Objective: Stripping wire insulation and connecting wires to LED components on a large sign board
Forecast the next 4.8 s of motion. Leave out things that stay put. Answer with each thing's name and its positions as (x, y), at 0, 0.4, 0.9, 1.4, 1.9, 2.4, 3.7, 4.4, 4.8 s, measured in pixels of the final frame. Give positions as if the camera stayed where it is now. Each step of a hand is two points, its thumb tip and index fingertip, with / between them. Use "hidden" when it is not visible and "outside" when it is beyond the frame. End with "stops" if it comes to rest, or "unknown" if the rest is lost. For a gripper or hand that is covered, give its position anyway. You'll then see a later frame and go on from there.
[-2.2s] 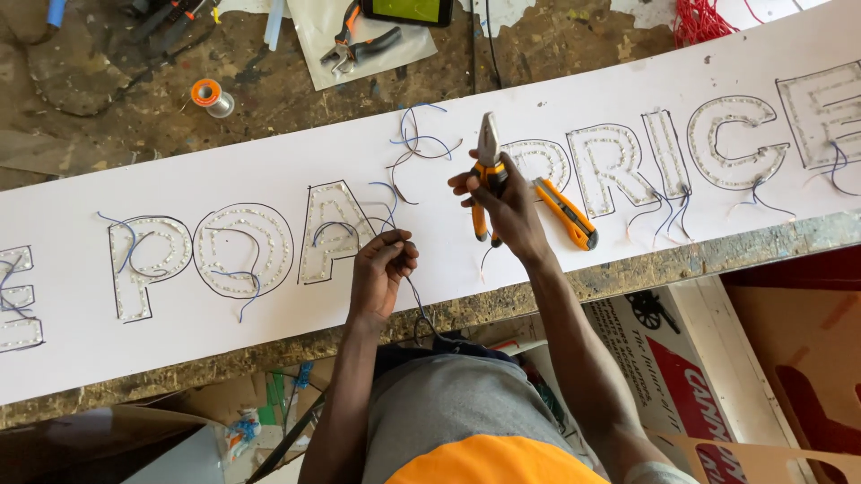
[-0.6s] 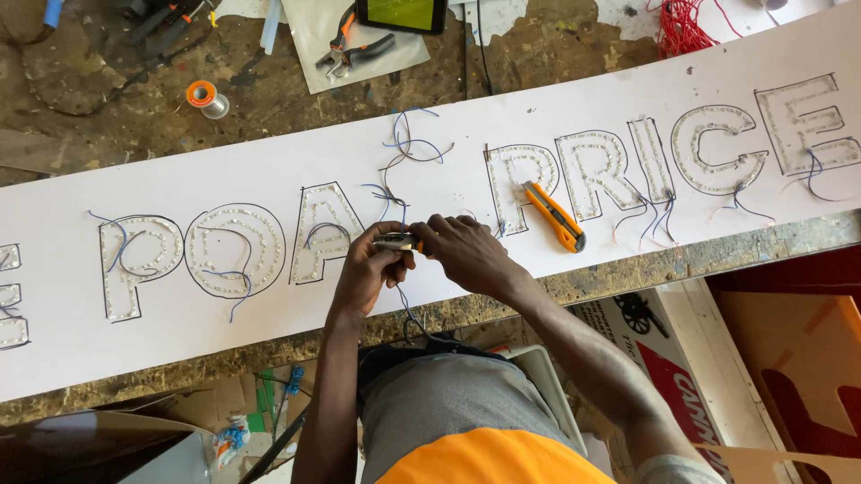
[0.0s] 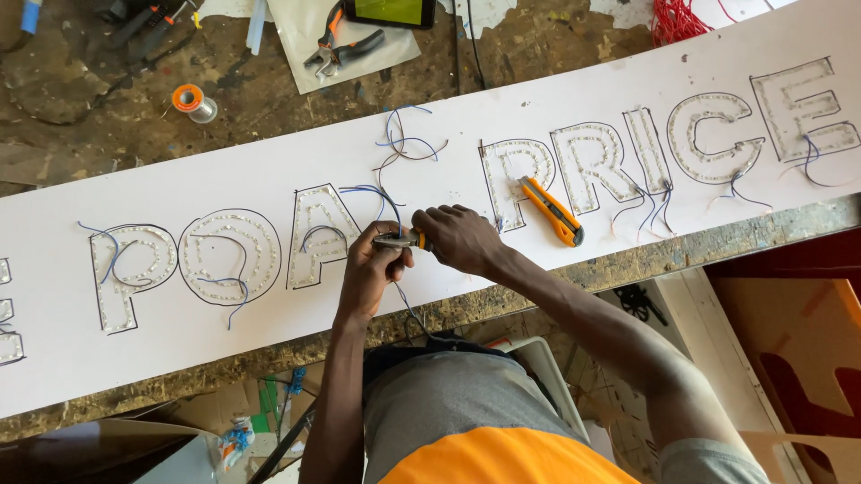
orange and black combination pliers: (410, 241) (409, 246) (409, 242) (417, 243) (430, 252) (426, 209) (371, 198) (338, 187) (360, 194)
thin blue wire: (396, 255) (393, 256) (397, 254) (406, 251) (414, 240) (414, 180) (313, 214) (232, 190) (257, 198)
left hand: (399, 247)/(406, 231) (397, 254)/(404, 235) (395, 248)/(407, 252) (400, 254)/(406, 254) (411, 252)/(420, 254) (381, 176)/(418, 180) (293, 218)/(300, 220) (235, 220)/(234, 202) (238, 204)/(243, 192)
right hand: (429, 241)/(417, 227) (433, 244)/(416, 237) (426, 238)/(412, 226) (420, 235)/(418, 229) (425, 249)/(431, 247) (438, 210)/(433, 204) (326, 210)/(347, 194) (306, 196)/(318, 183) (331, 194)/(335, 187)

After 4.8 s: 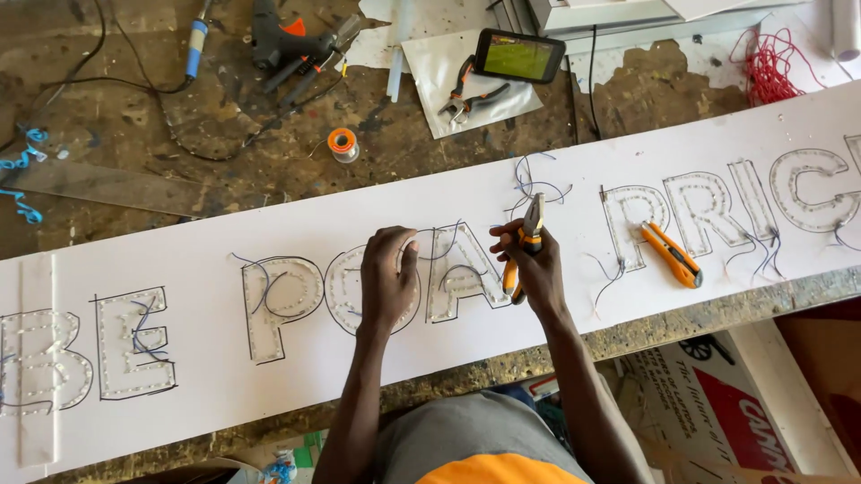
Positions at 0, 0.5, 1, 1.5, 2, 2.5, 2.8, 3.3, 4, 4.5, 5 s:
orange and black combination pliers: (529, 238) (538, 246) (587, 257) (578, 243) (533, 245) (465, 214) (713, 176) (809, 318) outside (719, 270) (484, 275)
thin blue wire: (430, 239) (505, 260) (568, 254) (476, 225) (462, 218) (390, 199) (468, 198) (744, 288) (856, 318) (705, 267) (470, 270)
left hand: (413, 244)/(417, 233) (509, 261)/(509, 258) (566, 254)/(573, 252) (479, 237)/(479, 232) (461, 217)/(461, 216) (380, 205)/(383, 198) (450, 207)/(452, 192) (734, 283)/(740, 280) (832, 317)/(845, 316) (712, 266)/(723, 265) (473, 273)/(478, 275)
right hand: (500, 237)/(501, 231) (508, 262)/(519, 238) (566, 262)/(565, 234) (561, 253)/(553, 226) (527, 250)/(513, 244) (456, 227)/(446, 220) (697, 178)/(677, 156) (804, 311)/(778, 320) outside (698, 289)/(694, 254) (464, 301)/(453, 262)

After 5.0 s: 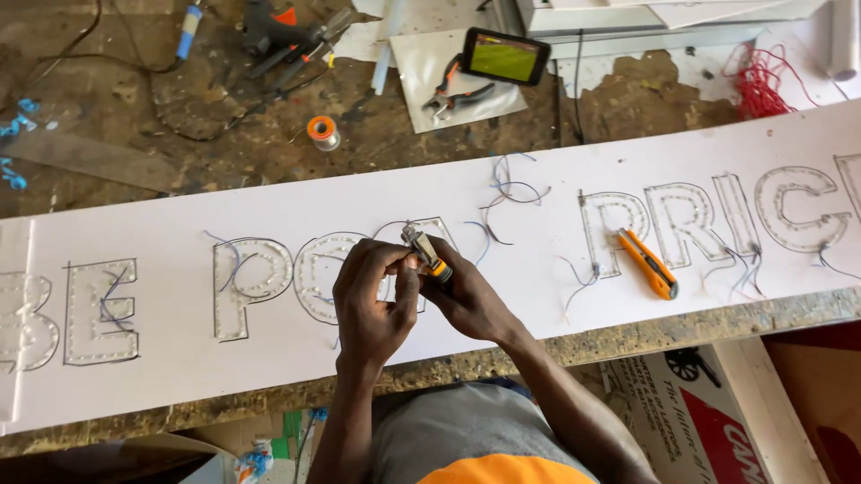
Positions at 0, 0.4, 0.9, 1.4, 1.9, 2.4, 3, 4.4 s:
orange and black combination pliers: (432, 261) (393, 274) (389, 265) (383, 251) (365, 239) (354, 248) (396, 221) (373, 233)
thin blue wire: (413, 253) (362, 273) (359, 249) (338, 221) (281, 236) (284, 226) (257, 193) (343, 226)
left hand: (410, 254)/(416, 257) (362, 274)/(367, 277) (360, 264)/(365, 259) (341, 237)/(344, 231) (303, 226)/(322, 220) (305, 224)/(321, 222) (276, 196)/(287, 201) (341, 231)/(335, 234)
right hand: (409, 286)/(402, 246) (377, 269)/(373, 238) (379, 250)/(383, 224) (383, 245)/(377, 225) (344, 260)/(348, 250) (348, 269)/(339, 250) (379, 213)/(372, 206) (361, 249)/(360, 230)

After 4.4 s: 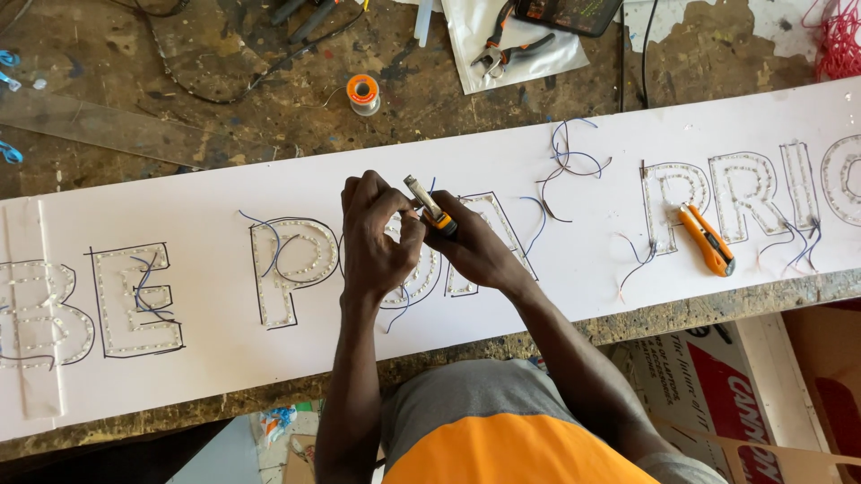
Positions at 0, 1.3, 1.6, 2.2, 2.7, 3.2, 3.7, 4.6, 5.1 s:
orange and black combination pliers: (435, 215) (465, 218) (429, 185) (555, 201) (654, 213) (623, 219) (569, 219) (534, 222) (521, 235)
thin blue wire: (408, 211) (393, 232) (380, 166) (435, 147) (480, 192) (521, 233) (552, 220) (488, 238) (489, 221)
left hand: (411, 219)/(405, 223) (429, 228)/(453, 224) (387, 167)/(405, 164) (434, 150)/(441, 152) (501, 211)/(517, 198) (521, 239)/(526, 237) (570, 222)/(576, 220) (480, 223)/(483, 217) (513, 249)/(515, 242)
right hand: (424, 234)/(419, 211) (441, 241)/(439, 223) (411, 207)/(413, 182) (545, 187)/(529, 179) (615, 232)/(644, 184) (597, 221)/(602, 217) (554, 243)/(553, 244) (502, 233)/(509, 239) (503, 209)/(506, 196)

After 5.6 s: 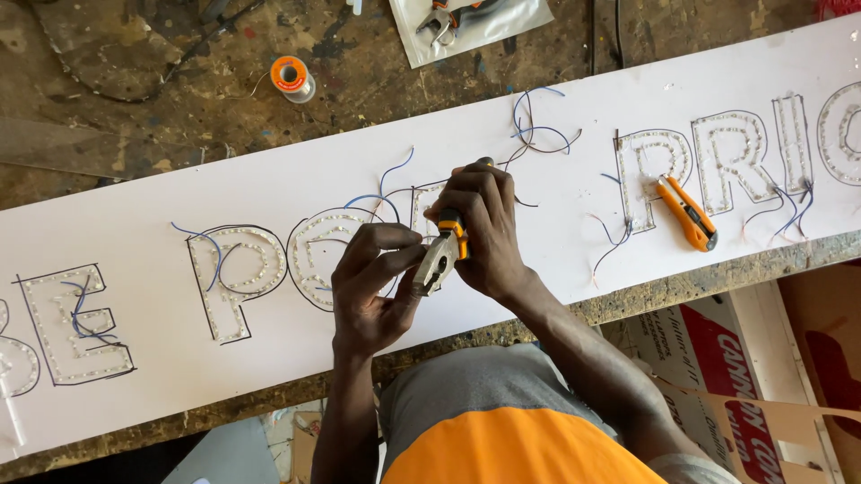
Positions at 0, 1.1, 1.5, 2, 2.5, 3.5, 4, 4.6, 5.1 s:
orange and black combination pliers: (445, 243) (456, 220) (442, 232) (451, 234) (455, 217) (498, 197) (491, 219) (473, 225) (479, 224)
thin blue wire: (387, 206) (329, 243) (369, 235) (373, 225) (401, 208) (355, 177) (405, 167) (446, 193) (479, 201)
left hand: (424, 256)/(429, 258) (339, 237)/(343, 233) (373, 233)/(379, 228) (374, 223)/(385, 217) (402, 227)/(425, 200) (356, 187)/(364, 203) (398, 181)/(404, 176) (437, 190)/(436, 192) (470, 209)/(467, 199)
right hand: (428, 224)/(430, 212) (420, 232)/(415, 210) (405, 252)/(396, 232) (415, 251)/(415, 241) (420, 232)/(422, 222) (473, 184)/(482, 178) (458, 229)/(450, 206) (444, 248)/(445, 220) (456, 239)/(457, 215)

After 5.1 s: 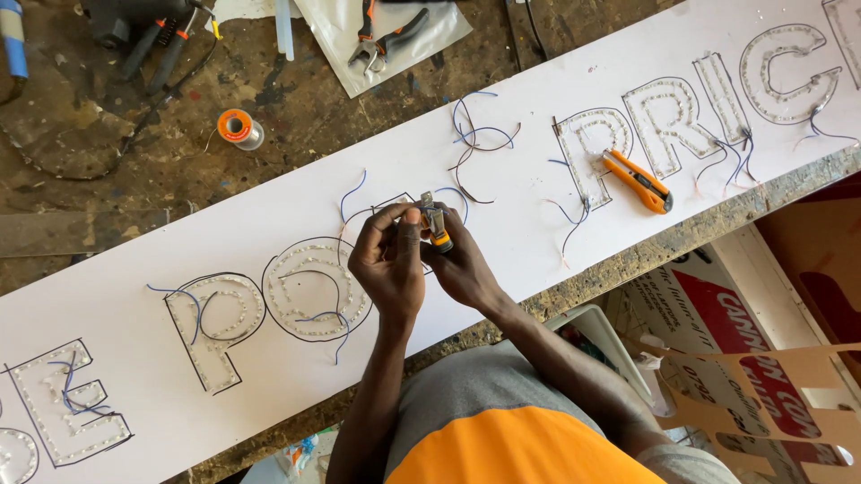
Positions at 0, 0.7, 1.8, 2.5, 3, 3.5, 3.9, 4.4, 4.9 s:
orange and black combination pliers: (436, 229) (441, 230) (428, 237) (417, 252) (413, 246) (413, 244) (417, 239) (451, 224) (539, 202)
thin blue wire: (422, 206) (423, 230) (411, 240) (382, 275) (401, 238) (405, 237) (399, 227) (407, 198) (376, 204)
left hand: (415, 214)/(411, 206) (427, 230)/(429, 225) (410, 247)/(420, 229) (375, 260)/(384, 256) (382, 250)/(395, 234) (395, 237)/(411, 233) (385, 228)/(398, 218) (395, 202)/(409, 194) (362, 206)/(374, 200)
right hand: (416, 247)/(413, 224) (423, 238)/(425, 226) (417, 260)/(405, 250) (399, 274)/(395, 264) (397, 275)/(400, 238) (411, 267)/(393, 246) (400, 260)/(395, 252) (423, 236)/(421, 237) (505, 215)/(508, 196)

